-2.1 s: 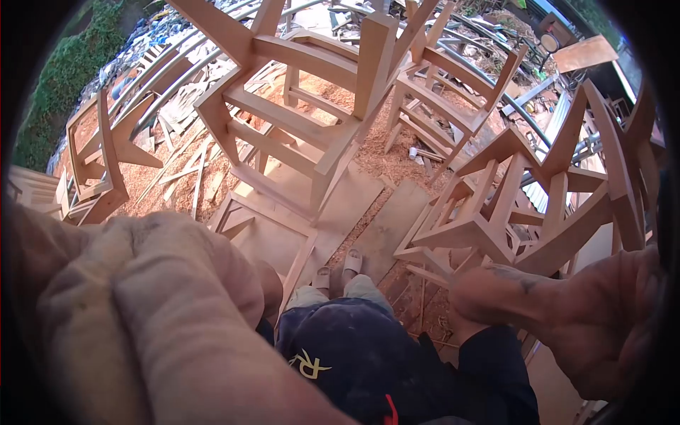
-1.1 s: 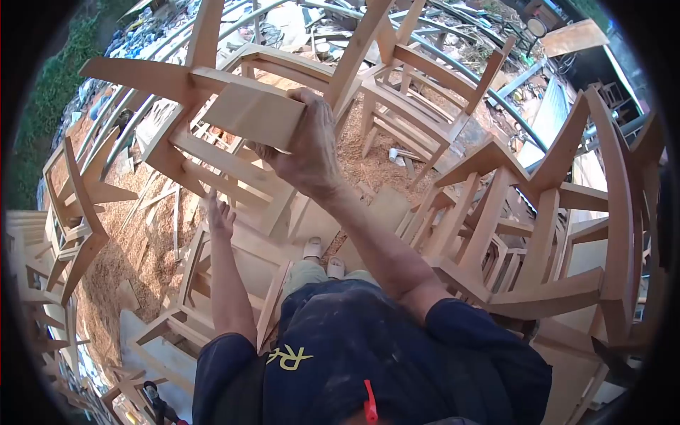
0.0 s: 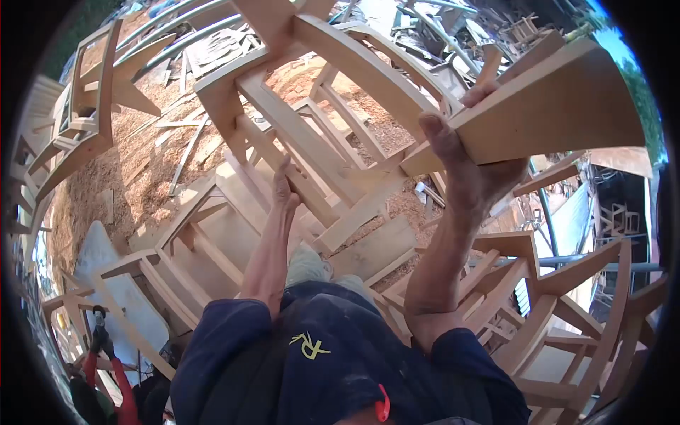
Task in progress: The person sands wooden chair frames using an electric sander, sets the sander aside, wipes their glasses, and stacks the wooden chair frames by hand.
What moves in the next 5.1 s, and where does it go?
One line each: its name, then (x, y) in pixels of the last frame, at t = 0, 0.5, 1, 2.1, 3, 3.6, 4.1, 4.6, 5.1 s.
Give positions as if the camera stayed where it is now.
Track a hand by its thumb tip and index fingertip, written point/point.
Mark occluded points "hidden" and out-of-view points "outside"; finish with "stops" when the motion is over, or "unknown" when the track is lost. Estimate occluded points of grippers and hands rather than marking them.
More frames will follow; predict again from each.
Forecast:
wooden chair frame: (359, 117) (398, 96) (547, 141) (559, 156) (565, 121) (554, 119) (520, 127) stops
left hand: (287, 155)/(293, 165) (320, 131)/(329, 139) (458, 106)/(468, 123) (527, 127)/(525, 134) (527, 126)/(523, 134) (530, 125)/(526, 131) (511, 126)/(509, 132) (477, 199)/(473, 204) (413, 203)/(404, 205)

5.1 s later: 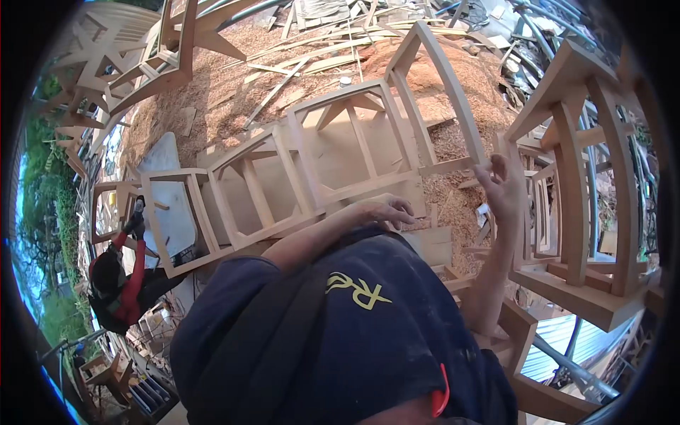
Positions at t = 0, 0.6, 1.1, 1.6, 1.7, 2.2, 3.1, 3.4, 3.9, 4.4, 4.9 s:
wooden chair frame: (232, 200) (232, 200) (232, 200) (232, 200) (232, 200) (232, 200) (232, 200) (235, 204) (230, 208) (233, 228) (257, 247)
left hand: (413, 221)/(411, 218) (298, 207)/(299, 208) (285, 237)/(286, 241) (300, 233)/(300, 236) (300, 232)/(299, 235) (289, 243)/(289, 245) (167, 257)/(169, 256) (167, 233)/(169, 233) (161, 239)/(162, 241) (176, 281)/(178, 286) (200, 318)/(197, 320)
right hand: (479, 169)/(490, 161) (466, 147)/(480, 142) (470, 164)/(478, 155) (477, 182)/(487, 177) (475, 180)/(486, 177) (479, 178)/(489, 173) (334, 221)/(345, 216) (324, 249)/(333, 246) (298, 232)/(309, 225) (253, 211)/(273, 204) (265, 176)/(286, 167)

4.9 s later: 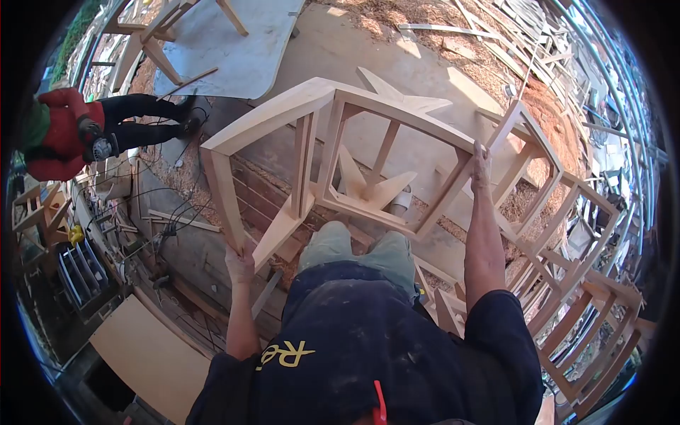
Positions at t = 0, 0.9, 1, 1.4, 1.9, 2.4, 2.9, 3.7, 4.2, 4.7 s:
wooden chair frame: (345, 165) (341, 179) (340, 186) (336, 183) (345, 171) (377, 97) (523, 85) (516, 89) (523, 108) (574, 140)
left hand: (248, 240)/(235, 235) (258, 137)/(252, 155) (268, 142)/(261, 164) (262, 145)/(262, 162) (257, 139)/(264, 152) (219, 45)/(247, 50) (404, 3)/(436, 11) (441, 123)/(452, 108) (445, 124)/(455, 109) (481, 131)/(498, 119)
right hand: (475, 143)/(482, 147) (456, 150)/(465, 149) (453, 151)/(462, 149) (442, 134)/(451, 132) (450, 134)/(450, 133) (608, 221)/(586, 171) unknown

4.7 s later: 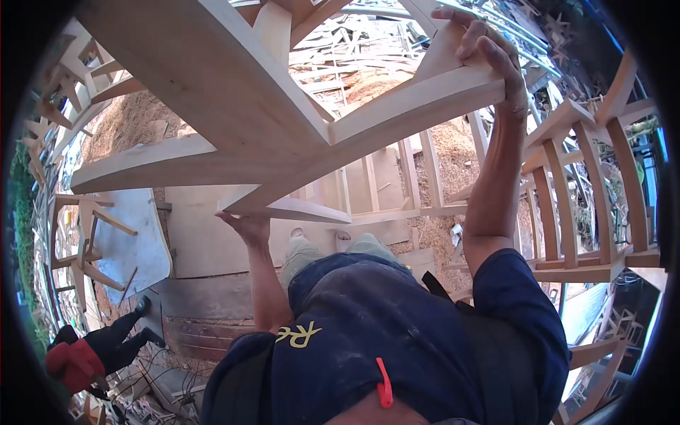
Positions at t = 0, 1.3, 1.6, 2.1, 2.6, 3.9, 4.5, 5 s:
wooden chair frame: (297, 122) (418, 138) (429, 134) (447, 129) (450, 142) (466, 143) stops
left hand: (215, 215)/(239, 185) (327, 228)/(330, 221) (355, 222)/(359, 215) (404, 231)/(403, 220) (403, 233)/(399, 222) (208, 221)/(210, 215) (190, 197)/(192, 197) (167, 178)/(171, 180)
right hand: (490, 41)/(461, 44) (527, 175)/(522, 173) (523, 175)/(521, 175) (515, 178)/(510, 177) (521, 207)/(518, 204) (331, 221)/(332, 229) (308, 173)/(312, 179) (262, 131)/(271, 136)

